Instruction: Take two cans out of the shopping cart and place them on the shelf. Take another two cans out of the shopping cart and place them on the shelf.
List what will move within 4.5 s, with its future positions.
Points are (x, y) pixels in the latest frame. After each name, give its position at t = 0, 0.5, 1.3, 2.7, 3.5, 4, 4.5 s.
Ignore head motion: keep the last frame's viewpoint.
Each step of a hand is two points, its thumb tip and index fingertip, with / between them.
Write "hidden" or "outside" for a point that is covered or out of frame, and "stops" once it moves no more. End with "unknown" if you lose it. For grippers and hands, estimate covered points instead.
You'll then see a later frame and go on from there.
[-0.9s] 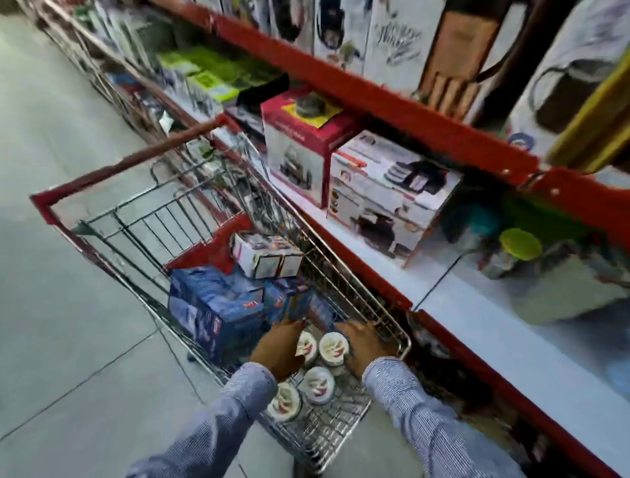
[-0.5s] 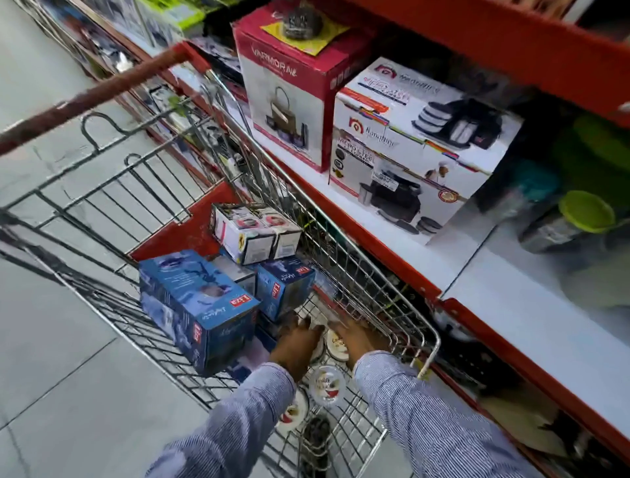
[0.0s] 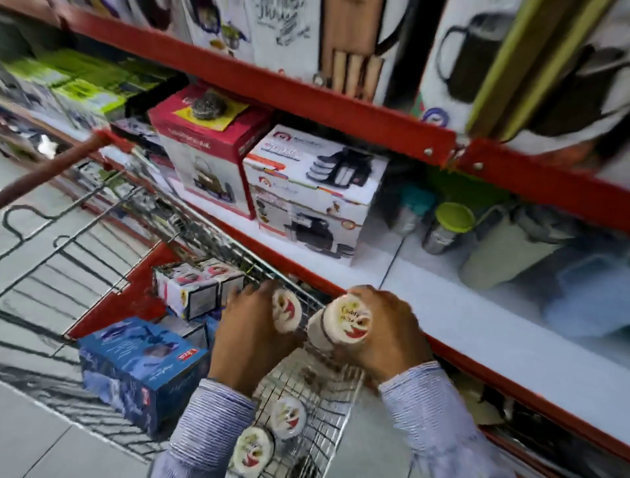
cream can with brown band: (282, 313) (456, 267) (429, 282) stops
cream can with brown band: (340, 323) (507, 307) (515, 314) stops
cream can with brown band: (252, 452) (252, 452) (252, 452) (272, 354) outside outside outside
pale grey can with brown band: (287, 421) (287, 421) (287, 421) (343, 360) outside outside outside
left hand: (302, 339)/(286, 293) (474, 294)/(464, 256) (403, 311)/(392, 264) (301, 378)/(272, 337) outside outside outside
right hand: (327, 357)/(345, 297) (497, 321)/(518, 286) (470, 321)/(472, 282) (340, 391)/(347, 326) outside outside outside

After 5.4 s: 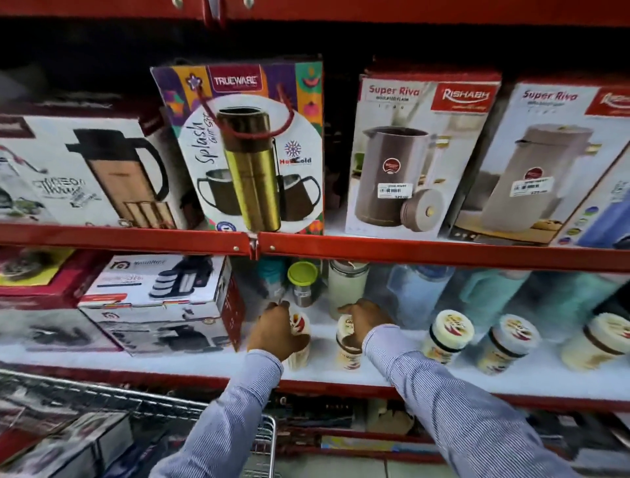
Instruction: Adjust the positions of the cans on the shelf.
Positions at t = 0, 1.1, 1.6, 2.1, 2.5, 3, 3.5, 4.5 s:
cream can with brown band: (296, 338) (294, 336) (293, 336) (294, 344) (279, 335) stops
cream can with brown band: (348, 342) (349, 343) (347, 342) (346, 340) (335, 338) stops
pale grey can with brown band: (506, 344) (506, 344) (506, 344) (506, 344) (506, 344) (533, 346) (549, 343) (554, 352)
left hand: (311, 337)/(289, 312) (307, 337)/(291, 308) (305, 337)/(291, 307) (317, 330)/(304, 300) (426, 334)/(417, 310) (478, 349)/(467, 317) (476, 341)/(449, 308) (473, 346)/(451, 308)
right hand: (340, 343)/(337, 312) (345, 346)/(340, 316) (343, 346)/(338, 314) (353, 345)/(353, 304) (487, 326)/(482, 309) (518, 354)/(504, 317) (537, 355)/(512, 318) (543, 354)/(523, 316)

